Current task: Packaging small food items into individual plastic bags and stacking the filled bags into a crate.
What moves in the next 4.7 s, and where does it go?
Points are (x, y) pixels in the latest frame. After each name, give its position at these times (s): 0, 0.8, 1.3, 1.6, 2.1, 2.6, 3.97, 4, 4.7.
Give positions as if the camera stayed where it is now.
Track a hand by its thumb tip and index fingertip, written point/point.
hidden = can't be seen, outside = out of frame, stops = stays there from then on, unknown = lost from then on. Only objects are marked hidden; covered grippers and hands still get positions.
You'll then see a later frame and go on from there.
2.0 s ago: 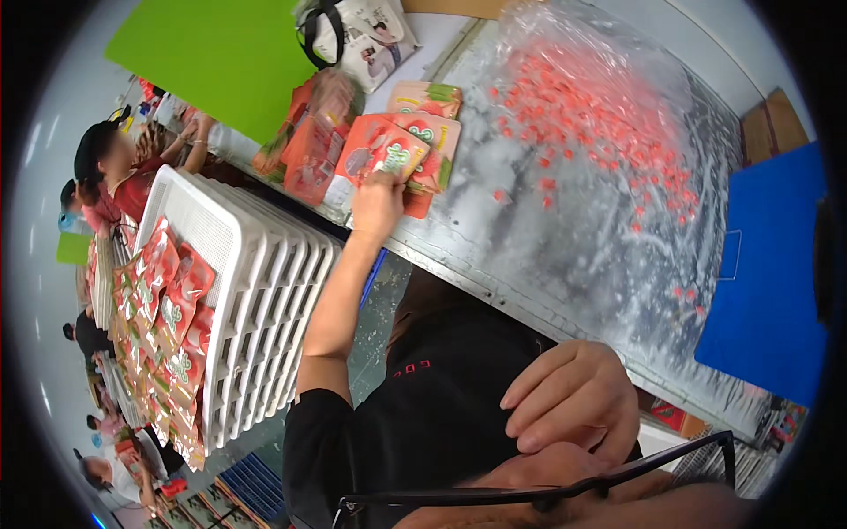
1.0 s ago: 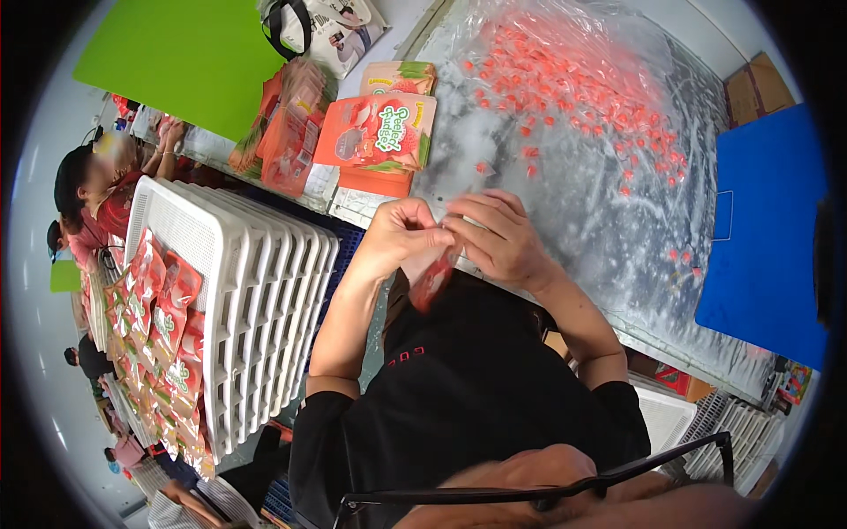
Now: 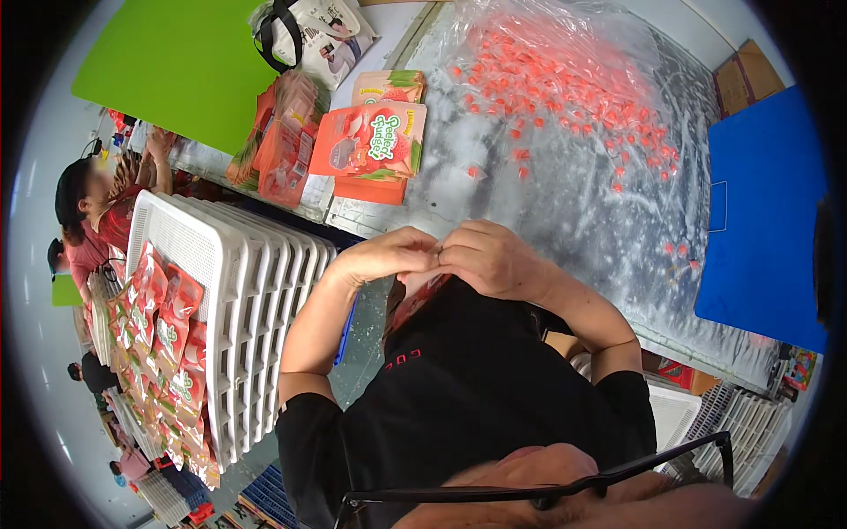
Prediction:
red printed candy pouch: (418, 288) (421, 293) (439, 280) (427, 291) (404, 270) (418, 273) (419, 277) (419, 276) (410, 253)
handful of wrapped red candies: hidden hidden hidden hidden hidden (518, 184) (506, 194) (507, 193) (483, 207)
left hand: (435, 263)/(434, 271) (432, 271)/(420, 272) (450, 303)/(468, 233) (446, 307)/(467, 250) (406, 288)/(405, 241) (417, 289)/(419, 235) (420, 292)/(420, 241) (421, 291)/(421, 241) (417, 274)/(401, 221)
right hand: (451, 270)/(451, 264) (444, 318)/(446, 298) (449, 305)/(457, 304) (450, 288)/(456, 279) (461, 127)/(467, 103) (549, 170)/(541, 149) (519, 197)/(526, 157) (519, 201)/(527, 160) (468, 221)/(464, 194)

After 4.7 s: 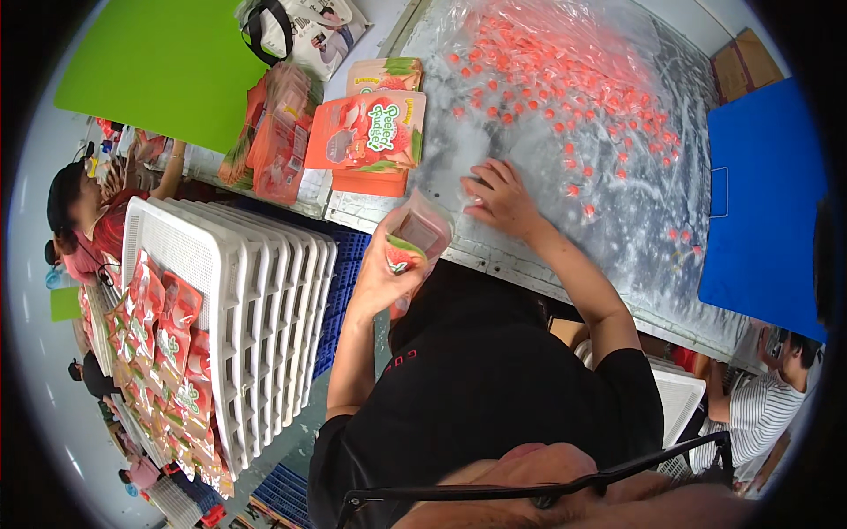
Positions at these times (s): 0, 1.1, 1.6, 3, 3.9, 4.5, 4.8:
red printed candy pouch: (416, 247) (440, 210) (463, 209) (459, 219) (439, 211) (430, 210) (434, 218)
handful of wrapped red candies: hidden hidden (561, 140) (537, 176) (479, 195) hidden hidden
handful of wrapped red candies: hidden hidden hidden hidden hidden (488, 103) (506, 135)
left hand: (424, 269)/(405, 215) (464, 237)/(448, 178) (463, 232)/(440, 177) (456, 241)/(438, 186) (466, 233)/(443, 179) (444, 230)/(401, 185) (445, 238)/(408, 191)
right hand: (472, 211)/(467, 183) (476, 174)/(474, 170) (539, 149)/(546, 131) (523, 170)/(526, 166) (472, 185)/(472, 176) (454, 120)/(462, 98) (484, 142)/(485, 126)

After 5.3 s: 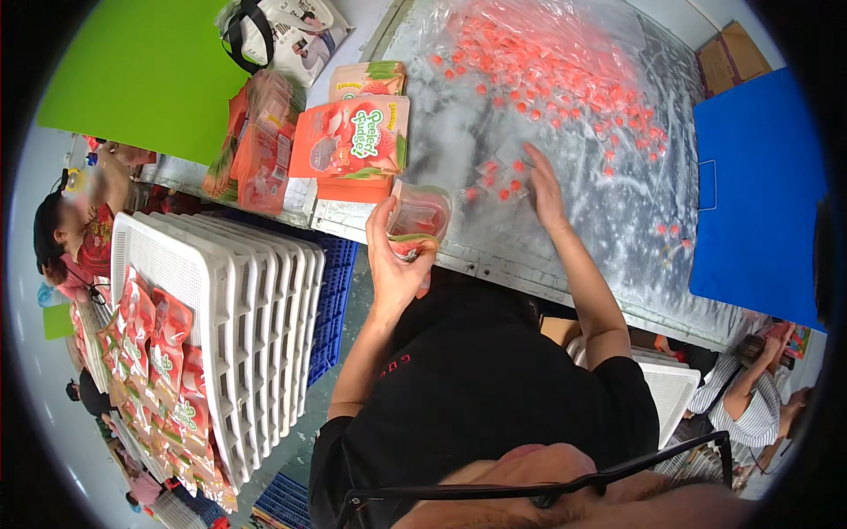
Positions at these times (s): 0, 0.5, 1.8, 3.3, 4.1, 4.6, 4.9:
red printed candy pouch: (418, 227) (441, 240) (449, 217) (459, 224) (459, 216) (452, 219) (454, 225)
left hand: (424, 244)/(390, 201) (456, 246)/(423, 193) (463, 245)/(398, 175) (448, 200)/(451, 198) (434, 184)/(445, 184) (434, 189)/(441, 184) (435, 195)/(400, 176)
right hand: (527, 170)/(526, 145) (479, 202)/(474, 186) (492, 240)/(490, 228) (495, 186)/(493, 173) (485, 180)/(479, 178) (471, 184)/(465, 180) (470, 184)/(464, 183)

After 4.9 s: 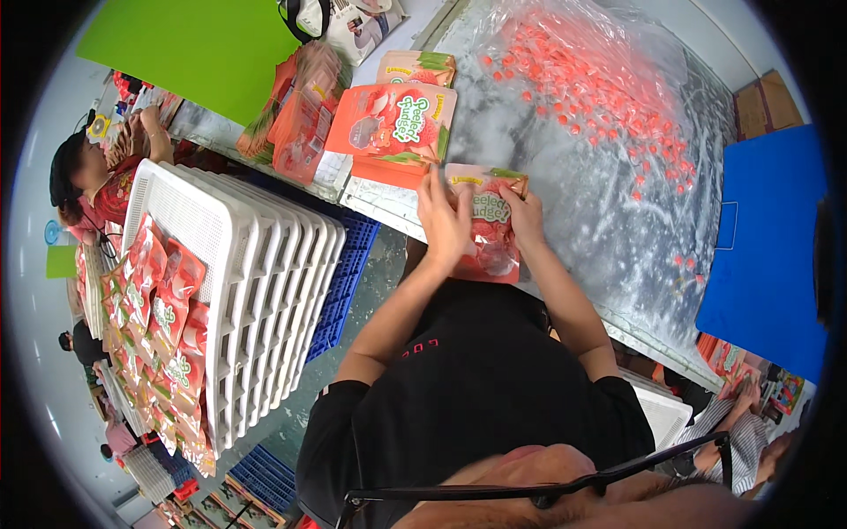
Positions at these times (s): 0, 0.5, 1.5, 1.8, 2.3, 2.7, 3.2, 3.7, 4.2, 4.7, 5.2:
red printed candy pouch: (484, 222) (480, 219) (161, 259) (163, 308) (163, 351) stops
red printed candy pouch: (392, 122) (392, 122) (392, 122) (392, 122) (392, 122) (392, 122) (392, 122) (392, 122) (379, 118) (381, 120) (419, 154)
left hand: (467, 192)/(436, 168) (513, 236)/(488, 190) (142, 302)/(143, 288) (154, 335)/(136, 368) (202, 301)/(184, 290) (180, 237)/(172, 224) (155, 275)/(135, 286) (417, 124)/(396, 104) (454, 138)/(433, 115) (449, 130)/(440, 126) (457, 142)/(446, 144)
right hand: (502, 186)/(496, 184) (496, 187)/(494, 184) (503, 142)/(475, 146) (511, 176)/(501, 181) (503, 182)/(497, 183) (500, 185)/(495, 184) (498, 196)/(495, 194) (500, 197)/(496, 194) (507, 194)/(503, 191) (506, 192)/(503, 189) (464, 161)/(445, 129)

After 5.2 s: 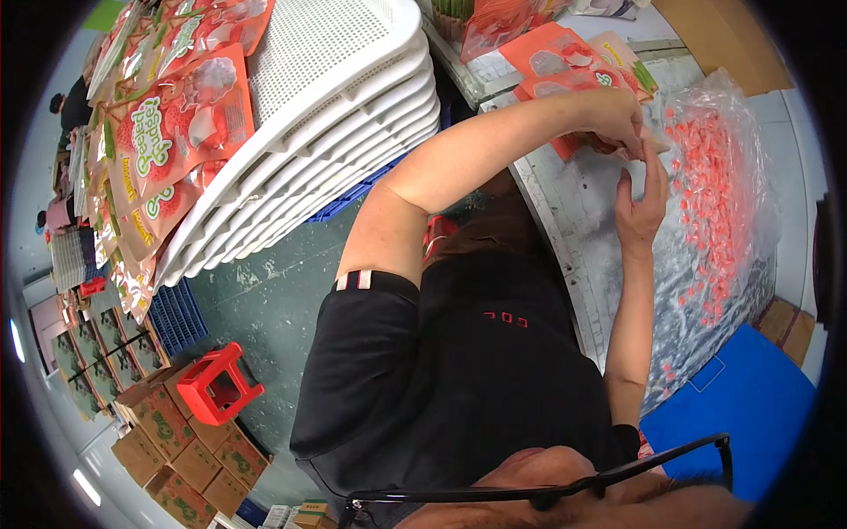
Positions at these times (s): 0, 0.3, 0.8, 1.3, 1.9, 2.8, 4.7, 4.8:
red printed candy pouch: (602, 136) (613, 134) (604, 170) (575, 243) (546, 226) (542, 227) (616, 228) (607, 224)
handful of wrapped red candies: hidden hidden hidden hidden (655, 223) (637, 247) hidden hidden
handful of wrapped red candies: hidden hidden hidden hidden hidden hidden (700, 245) (683, 229)
left hand: (637, 159)/(623, 149) (655, 153)/(643, 143) (655, 209)/(649, 196) (577, 256)/(613, 221) (549, 240)/(575, 198) (545, 241)/(574, 196) (603, 249)/(639, 212) (595, 245)/(631, 209)
right hand: (630, 176)/(647, 145) (627, 180)/(645, 158) (587, 218)/(590, 197) (630, 257)/(615, 248) (645, 211)/(659, 196) (623, 250)/(662, 233) (680, 222)/(702, 224) (672, 216)/(689, 212)

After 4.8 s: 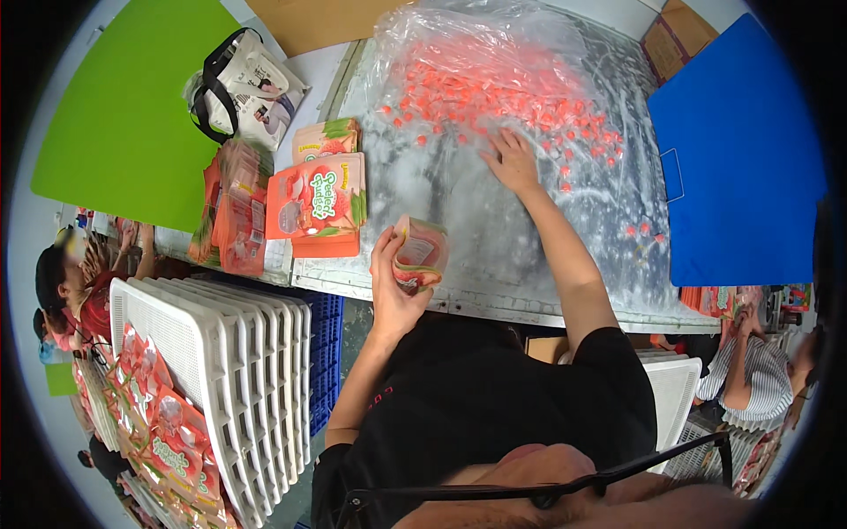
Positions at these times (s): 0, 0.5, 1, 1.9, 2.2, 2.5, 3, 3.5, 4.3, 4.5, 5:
red printed candy pouch: (417, 255) (407, 264) (403, 265) (413, 255) (409, 253) (408, 246) (377, 271) (379, 277) (383, 280) (393, 273) (429, 252)
handful of wrapped red candies: (503, 148) (481, 211) (464, 217) (448, 236) (422, 238) hidden hidden hidden hidden hidden hidden
handful of wrapped red candies: hidden hidden hidden hidden hidden hidden (452, 133) (478, 198) (468, 209) (483, 224) (488, 203)
left hand: (422, 280)/(402, 236) (414, 287)/(392, 244) (410, 289)/(386, 246) (438, 276)/(413, 230) (443, 269)/(413, 223) (424, 264)/(390, 224) (403, 279)/(360, 239) (396, 300)/(361, 255) (401, 301)/(366, 257) (411, 291)/(377, 252) (445, 269)/(408, 231)
right hand: (482, 156)/(492, 131) (520, 203)/(510, 186) (453, 232)/(444, 203) (468, 200)/(450, 204) (430, 212)/(417, 210) (461, 146)/(449, 147) (431, 147)/(435, 118) (514, 178)/(511, 157) (458, 219)/(451, 197) (472, 228)/(471, 217) (502, 167)/(493, 171)

